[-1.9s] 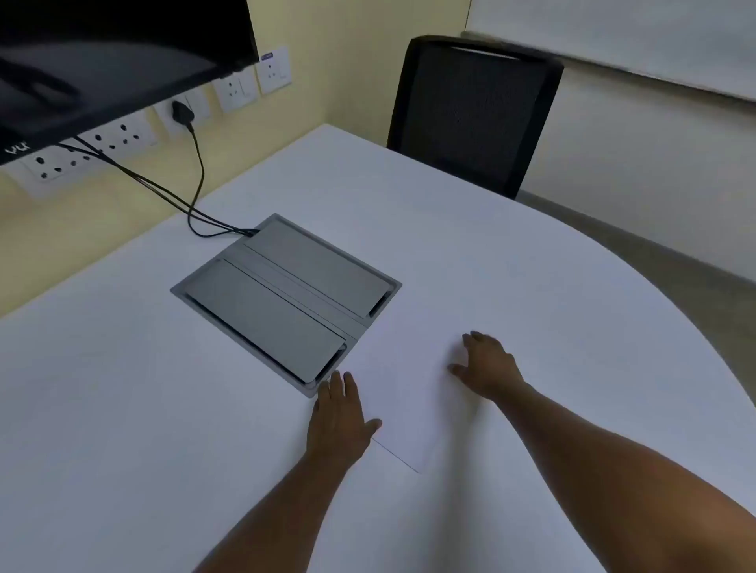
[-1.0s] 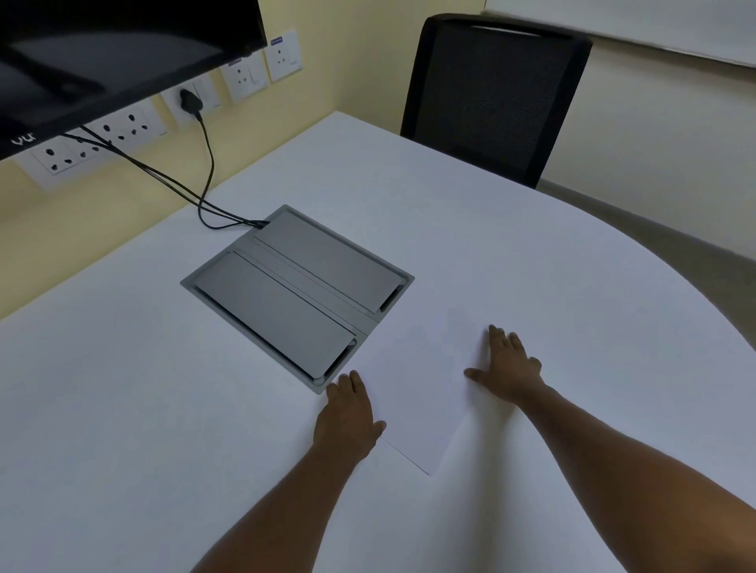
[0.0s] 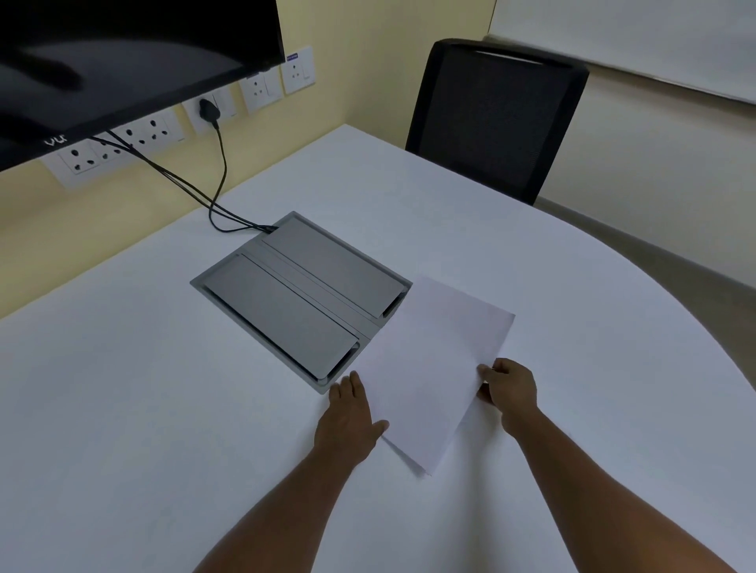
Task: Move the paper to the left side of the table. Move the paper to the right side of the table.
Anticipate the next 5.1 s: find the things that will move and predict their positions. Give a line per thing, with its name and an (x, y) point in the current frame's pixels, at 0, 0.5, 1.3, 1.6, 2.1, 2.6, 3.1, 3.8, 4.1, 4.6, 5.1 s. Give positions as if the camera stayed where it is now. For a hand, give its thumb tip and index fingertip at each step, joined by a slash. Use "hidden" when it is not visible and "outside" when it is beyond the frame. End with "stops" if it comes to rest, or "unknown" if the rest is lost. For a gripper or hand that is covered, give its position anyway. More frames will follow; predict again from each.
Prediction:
white sheet of paper: (430, 366) (395, 363) (181, 451) (152, 478) (131, 494) (126, 497) (147, 471) stops
left hand: (387, 415)/(349, 368) (303, 397)/(315, 416) (90, 525)/(98, 521) (48, 551)/(60, 547) (32, 561)/(41, 559) (23, 565)/(25, 570) (112, 494)/(118, 491) (347, 409)/(341, 384) (385, 419)/(366, 378) (390, 423)/(372, 382) (389, 424)/(371, 381)
right hand: (482, 374)/(490, 379) (455, 382)/(469, 398) (290, 419)/(287, 422) (267, 442)/(265, 447) (243, 458)/(238, 470) (238, 465)/(245, 475) (286, 425)/(292, 414) (425, 358)/(435, 336) (458, 367)/(467, 342) (460, 361)/(486, 338) (471, 336)/(509, 325)

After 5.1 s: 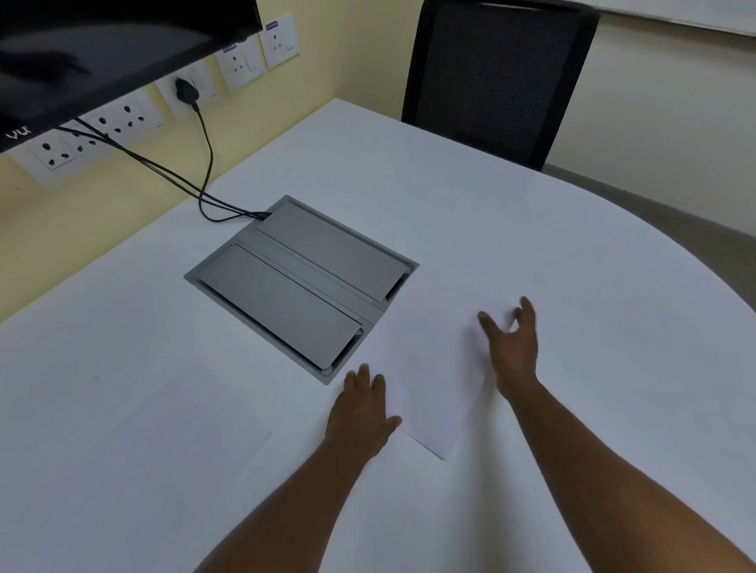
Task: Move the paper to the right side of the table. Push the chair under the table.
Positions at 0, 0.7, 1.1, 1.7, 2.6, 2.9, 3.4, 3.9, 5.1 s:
white sheet of paper: (435, 357) (447, 333) (511, 301) (635, 382) (698, 550) (679, 553) (671, 546) (673, 546) (703, 543)
left hand: (398, 411)/(377, 367) (392, 389)/(371, 363) (410, 377)/(419, 392) (512, 409)/(509, 410) (621, 493)/(617, 496) (608, 497)/(599, 493) (606, 516)/(591, 476) (589, 504)/(583, 480) (450, 404)/(428, 352)
right hand: (480, 315)/(521, 301) (506, 315)/(503, 321) (565, 314)/(564, 310) (755, 458)/outside outside outside outside outside (637, 429)/(631, 431)

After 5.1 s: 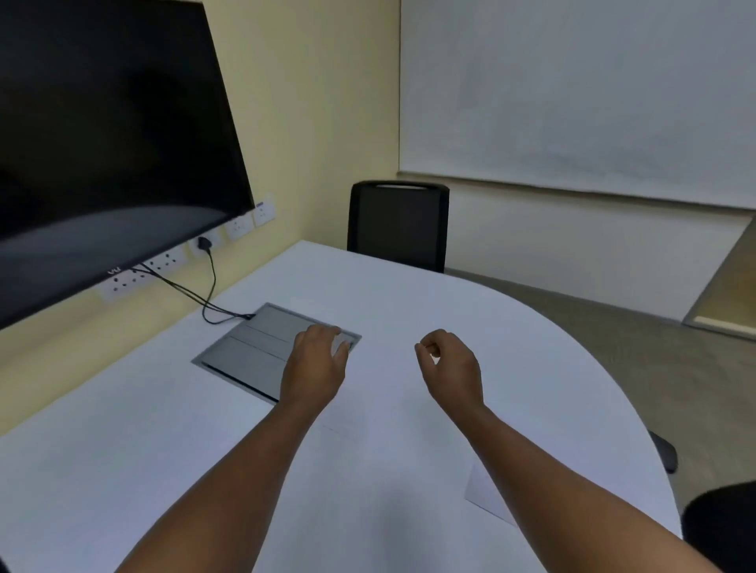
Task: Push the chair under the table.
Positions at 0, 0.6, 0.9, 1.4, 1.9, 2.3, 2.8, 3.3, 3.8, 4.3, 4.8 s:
left hand: (344, 344)/(337, 330) (356, 344)/(337, 298) (436, 360)/(395, 282) outside/(659, 274) unknown
right hand: (422, 349)/(422, 351) (447, 333)/(458, 294) (563, 339)/(569, 274) outside outside unknown

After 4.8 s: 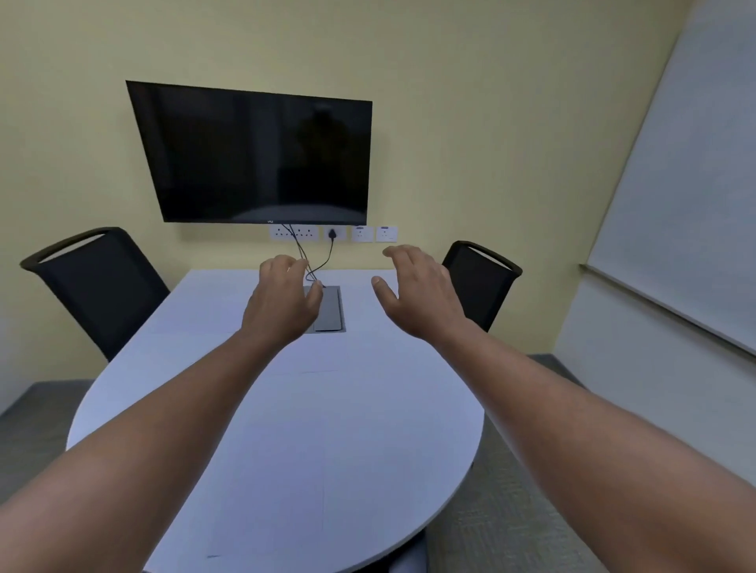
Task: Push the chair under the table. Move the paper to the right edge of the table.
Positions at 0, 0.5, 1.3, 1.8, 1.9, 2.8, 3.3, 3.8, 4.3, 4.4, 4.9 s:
white sheet of paper: (305, 352) (305, 352) (305, 352) (305, 352) (305, 352) (305, 352) (305, 352) (308, 357) (318, 344) (324, 338) (366, 315)
left hand: (315, 283)/(303, 266) (400, 283)/(369, 261) (365, 271)/(365, 280) (330, 302)/(324, 302) (330, 309)/(315, 306) (329, 353)/(304, 351) (328, 363)/(301, 359) (328, 365)/(301, 362) (323, 349)/(295, 351) (318, 341)/(293, 349) (336, 320)/(339, 321)
right hand: (380, 278)/(390, 253) (476, 258)/(477, 232) (420, 257)/(418, 241) (384, 284)/(380, 271) (381, 293)/(377, 280) (345, 340)/(341, 330) (342, 346)/(342, 331) (337, 333)/(344, 326) (351, 330)/(350, 328) (357, 323)/(356, 321) (397, 300)/(395, 299)

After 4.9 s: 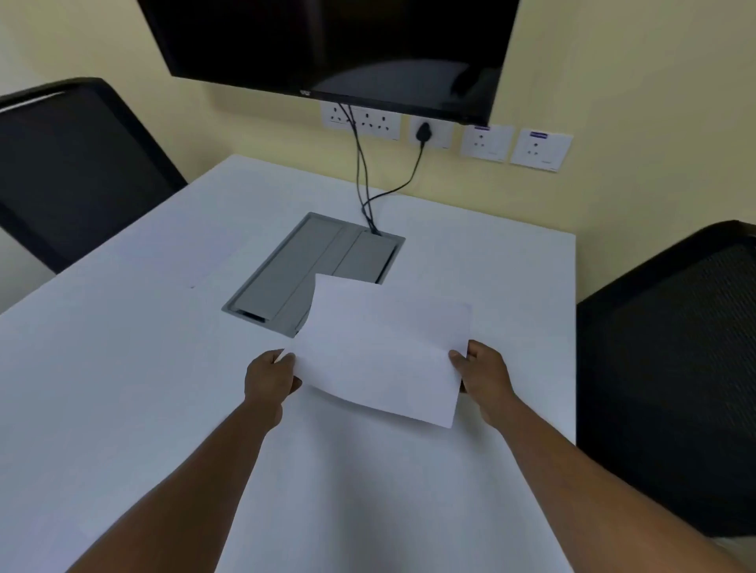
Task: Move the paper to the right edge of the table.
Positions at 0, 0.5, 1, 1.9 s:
white sheet of paper: (380, 348) (461, 332) (476, 340) (477, 342)
left hand: (289, 360)/(298, 361) (370, 331)/(377, 337) (397, 331)/(399, 336) (397, 341)/(392, 335)
right hand: (453, 351)/(445, 348) (535, 337)/(535, 347) (551, 351)/(544, 348) (550, 359)/(550, 360)

